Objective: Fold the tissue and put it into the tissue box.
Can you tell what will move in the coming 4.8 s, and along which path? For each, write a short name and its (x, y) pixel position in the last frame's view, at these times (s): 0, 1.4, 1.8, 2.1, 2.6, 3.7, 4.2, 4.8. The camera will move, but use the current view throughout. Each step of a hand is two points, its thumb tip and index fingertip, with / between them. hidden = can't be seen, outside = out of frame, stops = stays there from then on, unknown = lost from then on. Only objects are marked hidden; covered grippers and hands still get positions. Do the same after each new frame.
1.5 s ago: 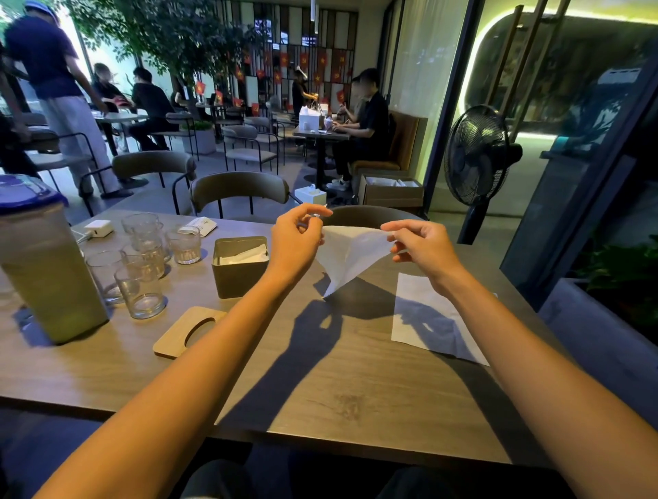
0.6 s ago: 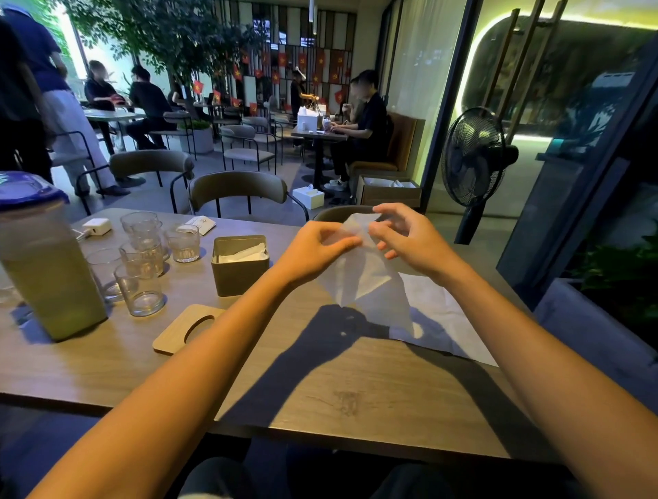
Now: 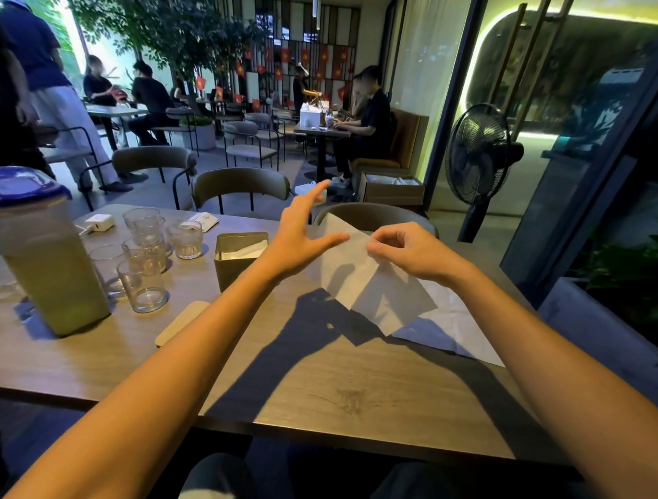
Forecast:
white paper tissue: (370, 280) (351, 284) (358, 278) (359, 276) (358, 281) (247, 235) (245, 243) (248, 250)
left hand: (348, 233)/(340, 194) (357, 254)/(357, 256) (356, 240)/(358, 238) (350, 237)/(356, 236) (351, 237)/(353, 230) (219, 207)/(215, 204) (230, 226)/(223, 214) (236, 241)/(237, 234)
right hand: (368, 246)/(361, 251) (379, 246)/(380, 240) (366, 255)/(364, 260) (370, 246)/(365, 253) (365, 245)/(361, 252) (272, 230)/(270, 234) (271, 241)/(272, 251) (267, 247)/(268, 249)

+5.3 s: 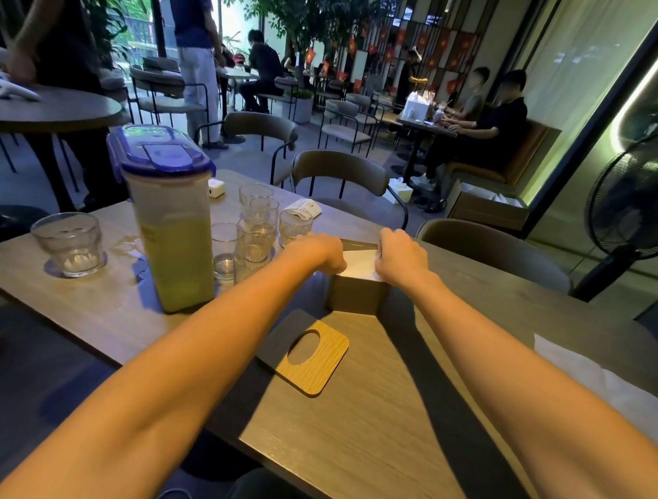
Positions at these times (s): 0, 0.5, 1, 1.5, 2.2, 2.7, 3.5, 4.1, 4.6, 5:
white paper tissue: (601, 383) (601, 383) (601, 383) (601, 383) (601, 383) (586, 415) (565, 413) (558, 411) (570, 414) (545, 407)
left hand: (341, 264)/(330, 264) (333, 270)/(326, 259) (348, 250)/(338, 249) (483, 290)/(473, 281) (588, 437)/(579, 399) (536, 433)/(530, 394) (507, 368)/(510, 374) (512, 374)/(507, 363) (555, 436)/(558, 413) (534, 395)/(529, 381)
right hand: (379, 257)/(380, 248) (378, 267)/(377, 278) (384, 257)/(384, 264) (515, 298)/(505, 301) (608, 441)/(607, 420) (622, 428)/(622, 412) (633, 439)/(635, 430) (649, 440)/outside (631, 404)/(638, 371) (589, 355)/(584, 338)

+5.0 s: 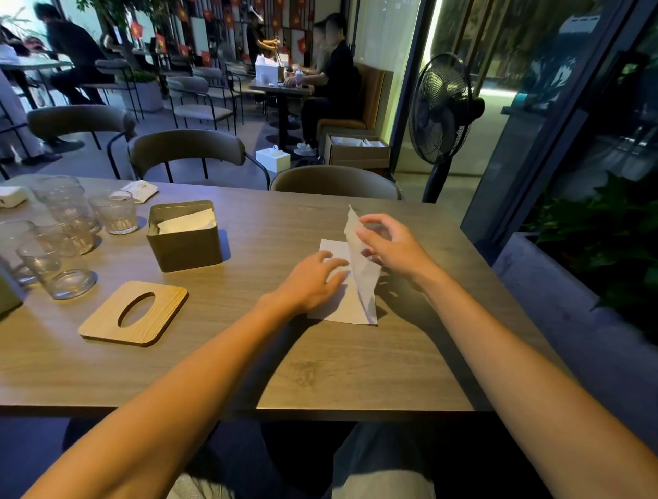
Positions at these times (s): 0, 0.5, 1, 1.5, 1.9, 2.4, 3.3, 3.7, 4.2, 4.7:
white paper tissue: (355, 278) (344, 282) (347, 281) (344, 281) (341, 289) (337, 290) (336, 257) (331, 253) (271, 250) (179, 213)
left hand: (345, 273)/(347, 266) (330, 256)/(330, 238) (332, 288)/(330, 265) (333, 289)/(322, 260) (332, 290)/(319, 257) (321, 275)/(323, 253) (317, 233)/(314, 233) (310, 241)/(309, 232) (252, 239)/(254, 228) (158, 208)/(146, 195)
right hand: (359, 226)/(361, 218) (353, 282)/(353, 266) (368, 281)/(369, 268) (365, 284)/(369, 266) (365, 282)/(368, 263) (356, 266)/(366, 251) (360, 233)/(355, 222) (354, 233)/(347, 247) (298, 216)/(293, 237) (211, 216)/(218, 194)

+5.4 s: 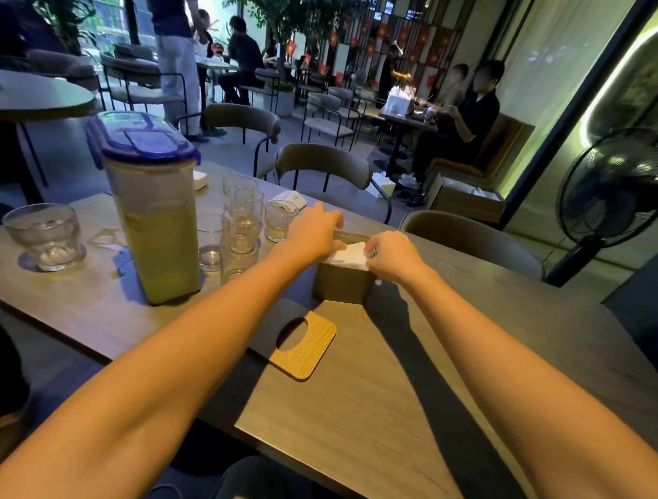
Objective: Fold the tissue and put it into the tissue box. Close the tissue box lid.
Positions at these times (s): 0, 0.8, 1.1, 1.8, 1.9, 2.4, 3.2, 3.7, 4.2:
wooden lid with oval slot: (292, 335) (292, 335) (292, 335) (292, 335) (292, 335) (295, 329) (351, 247) stops
left hand: (345, 242)/(338, 223) (328, 264)/(320, 250) (327, 257)/(323, 246) (298, 289)/(292, 275) (296, 303)/(288, 287) (294, 329)/(272, 314) (341, 266)/(348, 212) (343, 266)/(349, 221) (343, 267)/(350, 223)
right hand: (372, 263)/(365, 256) (363, 270)/(364, 269) (370, 274)/(365, 270) (305, 306)/(310, 285) (290, 346)/(302, 307) (285, 369)/(303, 318) (354, 267)/(357, 245) (354, 269)/(352, 242) (358, 272)/(356, 245)

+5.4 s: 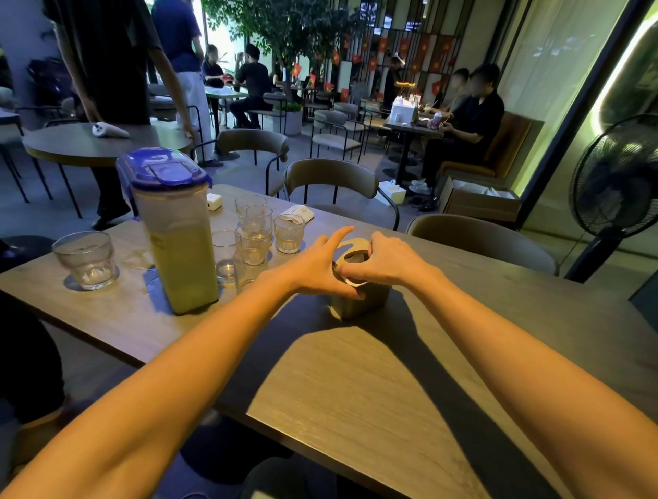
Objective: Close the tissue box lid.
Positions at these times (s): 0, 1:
left hand: (360, 295)/(352, 228) (361, 289)/(335, 244)

